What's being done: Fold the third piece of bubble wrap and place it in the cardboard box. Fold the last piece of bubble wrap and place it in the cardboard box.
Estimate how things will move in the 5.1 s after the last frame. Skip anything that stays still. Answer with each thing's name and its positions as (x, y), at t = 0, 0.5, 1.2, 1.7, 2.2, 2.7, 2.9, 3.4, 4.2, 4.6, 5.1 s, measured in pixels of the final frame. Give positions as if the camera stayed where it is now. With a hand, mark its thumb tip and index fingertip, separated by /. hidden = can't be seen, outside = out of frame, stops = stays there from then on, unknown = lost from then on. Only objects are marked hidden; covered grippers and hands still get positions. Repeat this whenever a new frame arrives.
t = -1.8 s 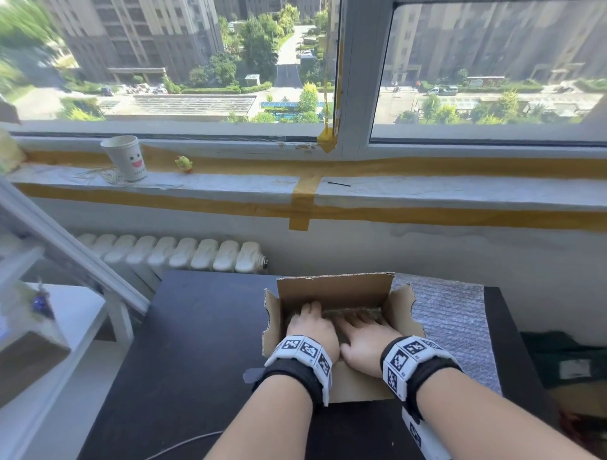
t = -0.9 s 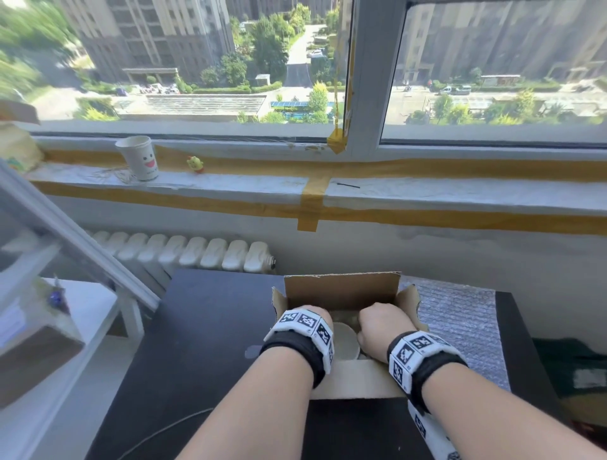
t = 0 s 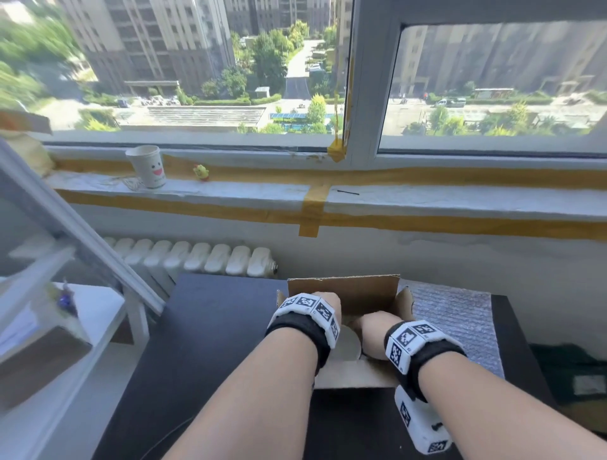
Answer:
brown cardboard box: (349, 330) (358, 340) (340, 338) (329, 331) (325, 334) stops
bubble wrap sheet: (355, 324) (317, 365) (317, 365) (317, 365) (317, 365) (317, 365) (317, 365) (317, 365) hidden hidden hidden
bubble wrap sheet: (457, 322) (457, 322) (457, 322) (457, 322) (457, 322) (457, 322) (457, 322) (529, 331) outside (549, 356) (370, 278)
left hand: (330, 336)/(326, 336) (326, 292)/(327, 294) (306, 279)/(337, 236) (270, 289)/(273, 290) (399, 284)/(398, 263) (447, 310)/(443, 292) (439, 327)/(429, 309) (424, 329)/(428, 299) (446, 286)/(454, 261) (405, 252)/(389, 246) (309, 241)/(301, 232)
right hand: (360, 342)/(356, 338) (384, 312)/(376, 315) (358, 306)/(346, 281) (356, 291)/(354, 271) (413, 286)/(419, 264) (476, 332)/(478, 310) (479, 351)/(479, 324) (488, 365)/(475, 325) (464, 310)/(476, 306) (440, 272)/(474, 274) (388, 261)/(389, 252)

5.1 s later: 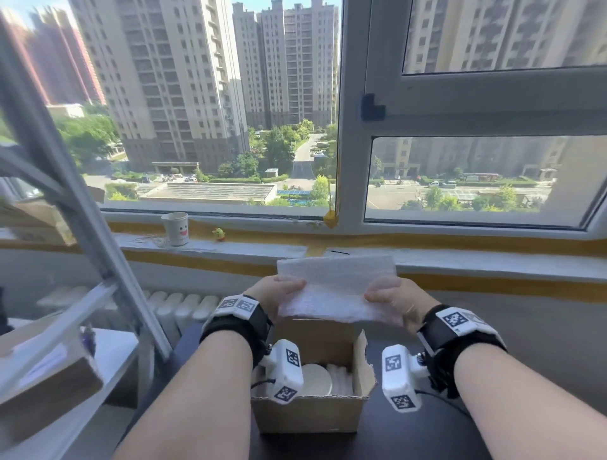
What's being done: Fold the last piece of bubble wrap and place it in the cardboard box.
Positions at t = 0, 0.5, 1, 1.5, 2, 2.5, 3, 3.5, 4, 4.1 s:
bubble wrap sheet: (337, 287) (288, 296) (262, 312) (264, 328) (273, 325) (274, 326) (280, 322) (284, 326) stops
left hand: (304, 283)/(298, 278) (272, 286)/(285, 295) (304, 332)/(293, 330) (282, 335)/(286, 341) (277, 337)/(285, 336) (281, 369)/(284, 365) (289, 381)/(295, 366) (286, 382)/(295, 367) (292, 382)/(297, 372) (294, 387)/(296, 372)
right hand: (366, 300)/(366, 292) (374, 298)/(359, 300) (356, 328)/(353, 313) (332, 344)/(328, 338) (339, 346)/(328, 335) (337, 361)/(326, 354) (330, 379)/(321, 365) (322, 376)/(316, 359) (320, 371)/(324, 371) (319, 373)/(321, 369)

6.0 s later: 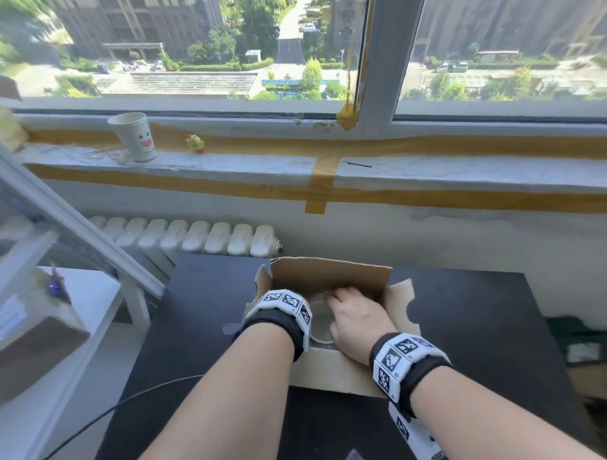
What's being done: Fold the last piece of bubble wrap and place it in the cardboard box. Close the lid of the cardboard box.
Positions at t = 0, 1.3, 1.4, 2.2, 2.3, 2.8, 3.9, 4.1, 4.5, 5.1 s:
brown cardboard box: (332, 322) (332, 322) (332, 322) (332, 322) (332, 322) (332, 322) (337, 333) (334, 326) (333, 313) (329, 309)
bubble wrap sheet: (319, 301) (324, 304) (319, 308) (321, 300) (321, 300) (322, 308) (314, 363) stops
left hand: (298, 322)/(292, 314) (310, 313)/(323, 303) (304, 308)/(322, 299) (319, 326)/(326, 306) (317, 331)/(326, 309) (313, 340)/(309, 319) (277, 292)/(297, 289) (274, 287)/(291, 285) (277, 283)/(291, 268) (271, 290)/(286, 271)
right hand: (334, 319)/(328, 300) (350, 325)/(349, 311) (349, 324)/(347, 311) (340, 328)/(332, 291) (342, 325)/(331, 296) (343, 331)/(345, 320) (388, 308)/(372, 306) (399, 308)/(385, 298) (394, 302)/(378, 286) (390, 304)/(378, 264)

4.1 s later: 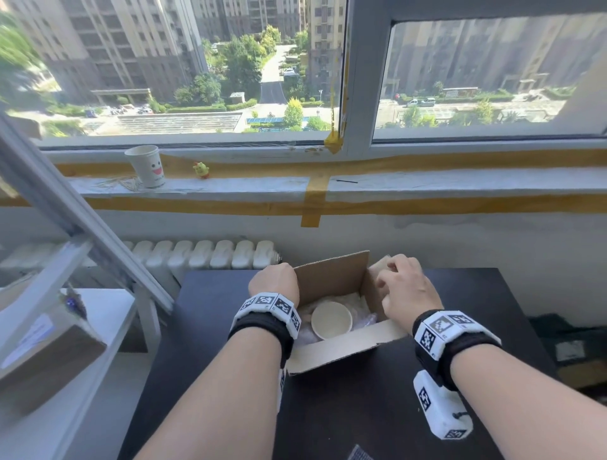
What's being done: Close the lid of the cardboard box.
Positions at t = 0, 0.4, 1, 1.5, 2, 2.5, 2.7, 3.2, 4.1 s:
brown cardboard box: (337, 315) (335, 303) (331, 300) (330, 301) (327, 303) (326, 303) (328, 304) (330, 306) (348, 282)
left hand: (281, 286)/(296, 284) (284, 281)/(295, 268) (278, 289)/(290, 272) (279, 303)/(286, 274) (307, 338)/(292, 289) (300, 305)/(296, 299) (298, 310)/(285, 291) (296, 310)/(286, 272) (317, 274)/(305, 260)
right hand: (391, 294)/(378, 288) (387, 289)/(371, 278) (383, 291)/(369, 258) (368, 277)/(364, 287) (371, 292)/(380, 299) (356, 285)/(363, 299) (362, 309)/(360, 286) (363, 315)/(363, 246) (382, 280)/(381, 267)

